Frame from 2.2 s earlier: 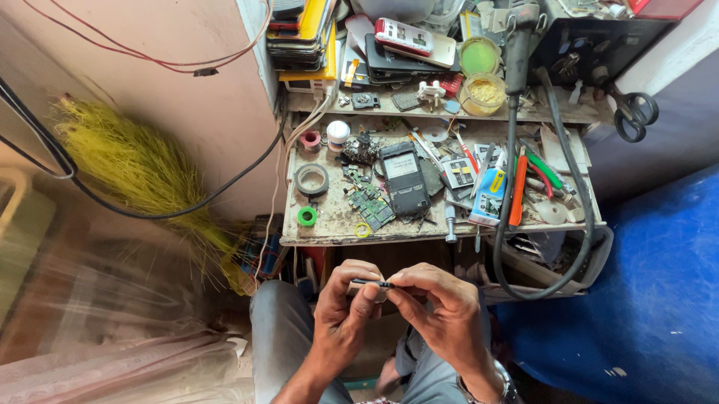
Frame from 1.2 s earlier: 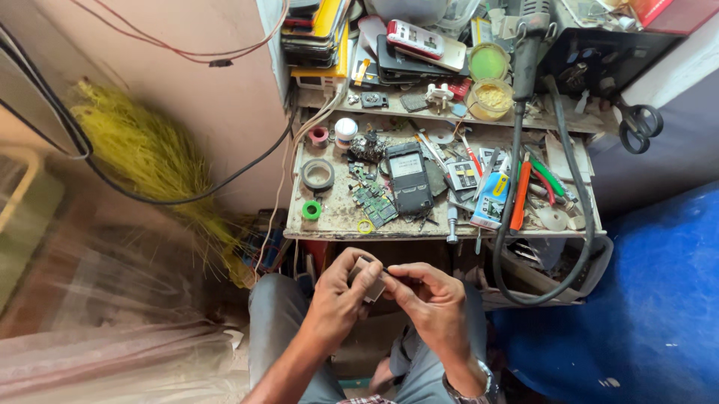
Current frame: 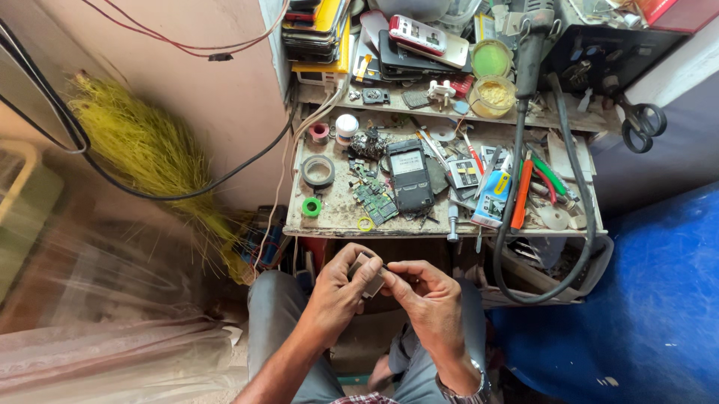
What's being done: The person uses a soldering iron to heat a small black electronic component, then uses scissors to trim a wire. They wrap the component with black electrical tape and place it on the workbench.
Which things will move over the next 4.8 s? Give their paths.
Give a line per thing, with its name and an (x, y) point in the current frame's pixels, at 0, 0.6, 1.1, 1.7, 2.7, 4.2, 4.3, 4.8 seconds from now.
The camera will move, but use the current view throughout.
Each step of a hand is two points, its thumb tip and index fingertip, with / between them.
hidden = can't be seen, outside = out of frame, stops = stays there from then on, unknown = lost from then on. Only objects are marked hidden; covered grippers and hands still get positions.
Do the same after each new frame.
flat silver phone battery: (368, 276) (369, 272) (375, 258) (362, 218) (367, 215) (360, 213) stops
left hand: (377, 260)/(378, 268) (375, 252)/(376, 258) (379, 238)/(380, 243) (373, 208)/(364, 209) (380, 205)/(368, 200) (375, 205)/(369, 189) (361, 190)/(355, 179) (314, 184)/(310, 171)
right hand: (389, 279)/(389, 266) (390, 276)/(389, 264) (395, 260)/(395, 251) (411, 262)/(408, 250) (414, 273)/(411, 261) stops

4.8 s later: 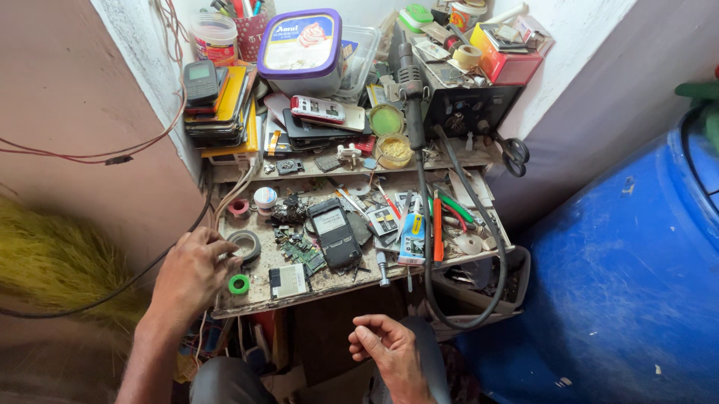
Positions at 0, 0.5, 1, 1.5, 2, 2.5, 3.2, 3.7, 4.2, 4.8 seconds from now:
black electrical tape roll: (243, 245) (243, 241) (321, 344) (324, 349) (322, 356) (320, 364) (320, 370) (318, 377) stops
left hand: (240, 263)/(235, 251) (232, 260)/(242, 247) (311, 393)/(321, 357) (318, 380)/(310, 355) (318, 374)/(309, 366) (315, 378)/(304, 362) (320, 378)/(307, 364) (315, 384)/(308, 369) (312, 365)/(303, 358) (302, 372)/(299, 363)
right hand: (362, 329)/(355, 322) (363, 329)/(356, 322) (351, 356)/(344, 331) (341, 371)/(347, 343) (327, 384)/(335, 365) (324, 391)/(334, 372) (323, 396)/(334, 363) outside/(334, 375) stops

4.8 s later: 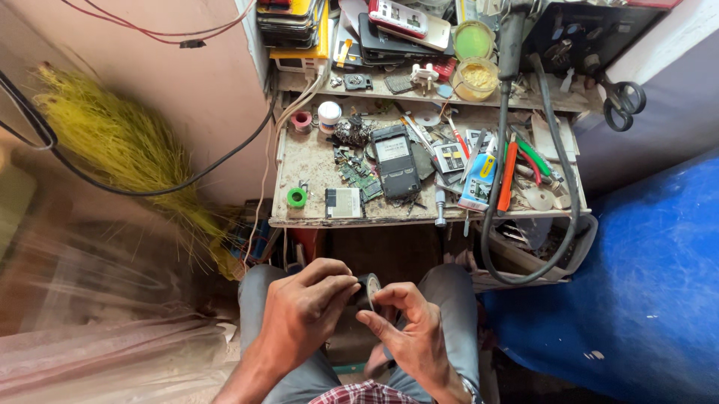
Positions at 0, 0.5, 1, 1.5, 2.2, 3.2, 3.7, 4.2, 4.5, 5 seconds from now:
black-handled scissors: (619, 100) (619, 100) (619, 100) (619, 100) (619, 100) (619, 100) (632, 97) (618, 309) (447, 352) (434, 317)
left hand: (350, 287)/(349, 278) (316, 304)/(310, 279) (362, 289)/(360, 280) (365, 262)/(359, 256) (355, 272)/(352, 266) (351, 269)/(345, 266) (355, 268)/(345, 267) (354, 260)/(351, 258) (355, 260)/(353, 265) (353, 280)/(354, 273)
right hand: (362, 318)/(379, 297) (378, 318)/(391, 299) (365, 314)/(381, 298) (364, 297)/(380, 285) (358, 304)/(371, 296) (422, 283)/(432, 273) (618, 100)/(629, 95) (648, 352)/(612, 322) (487, 352)/(460, 354) (441, 337)/(438, 296)

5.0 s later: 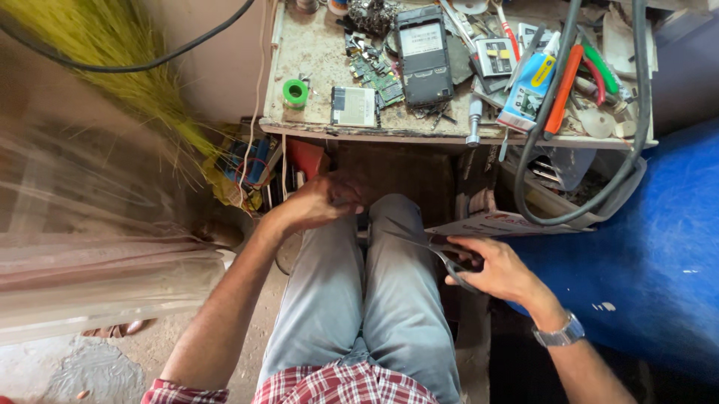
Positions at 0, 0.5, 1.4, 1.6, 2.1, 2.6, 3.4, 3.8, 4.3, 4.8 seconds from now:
flat silver phone battery: (354, 107) (354, 107) (354, 107) (354, 107) (354, 107) (367, 104) (342, 84) (346, 163) (341, 175) (338, 181)
black-handled scissors: (447, 258) (424, 234) (614, 100) (615, 73) (618, 82) stops
short piece of black tape: hidden hidden (340, 198) (345, 195) (377, 192) (434, 122) (414, 52) (440, 77) (412, 122) (404, 129)
small thin black component: hidden hidden hidden hidden hidden hidden hidden (379, 128) (360, 167) (356, 175)
left hand: (360, 211)/(361, 204) (358, 213)/(360, 206) (336, 181)/(336, 179) (338, 162)/(346, 173) (385, 153)/(373, 169) (358, 117)/(359, 83) (349, 89)/(344, 87) (350, 154)/(354, 146) (359, 181)/(360, 168) (359, 188)/(361, 176)
right hand: (450, 280)/(452, 238) (434, 255)/(428, 215) (602, 116)/(629, 107) (569, 107)/(583, 105) (382, 204)/(383, 204) (426, 156)/(434, 134) (393, 111)/(428, 61) (394, 146)/(450, 88) (377, 188)/(421, 130) (370, 194)/(414, 134)

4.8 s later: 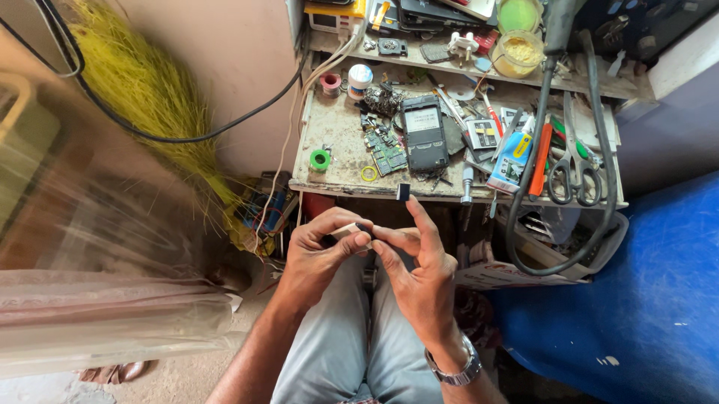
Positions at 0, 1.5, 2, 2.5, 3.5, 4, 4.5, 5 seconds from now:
short piece of black tape: (403, 192) (420, 187) (418, 187) (423, 189) (419, 183) (421, 185) (410, 192) (394, 234)
left hand: (366, 238)/(367, 228) (354, 228)/(358, 227) (358, 233)/(361, 230) (360, 235)/(361, 236) (349, 225)/(356, 222) (355, 227)/(361, 225) (354, 228)/(361, 228) (363, 222)/(363, 227)
right hand: (375, 244)/(411, 196) (375, 253)/(428, 195) (374, 252)/(425, 194) (378, 254)/(428, 198) (374, 252)/(423, 191) (375, 253)/(424, 193) (384, 252)/(418, 197) (397, 247)/(392, 232)

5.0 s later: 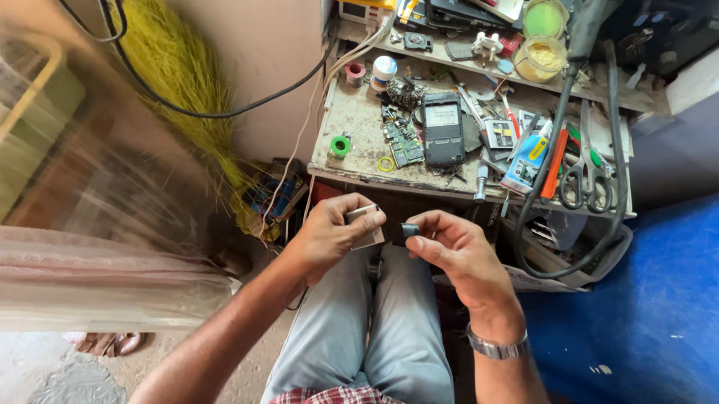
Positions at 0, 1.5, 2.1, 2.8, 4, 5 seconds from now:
flat silver phone battery: (365, 226) (364, 226) (367, 227) (372, 229) (374, 236) (378, 233)
short piece of black tape: (411, 230) (390, 230) (395, 228) (400, 231) (404, 240) (405, 235)
left hand: (381, 216)/(380, 221) (384, 216)/(383, 222) (387, 217)/(385, 224) (391, 222)/(388, 228) (392, 228)/(388, 234) (392, 243)/(385, 234)
right hand: (414, 243)/(409, 228) (389, 237)/(387, 227) (386, 240)/(393, 207) (388, 242)/(397, 203) (397, 247)/(402, 209) (407, 249)/(417, 209)

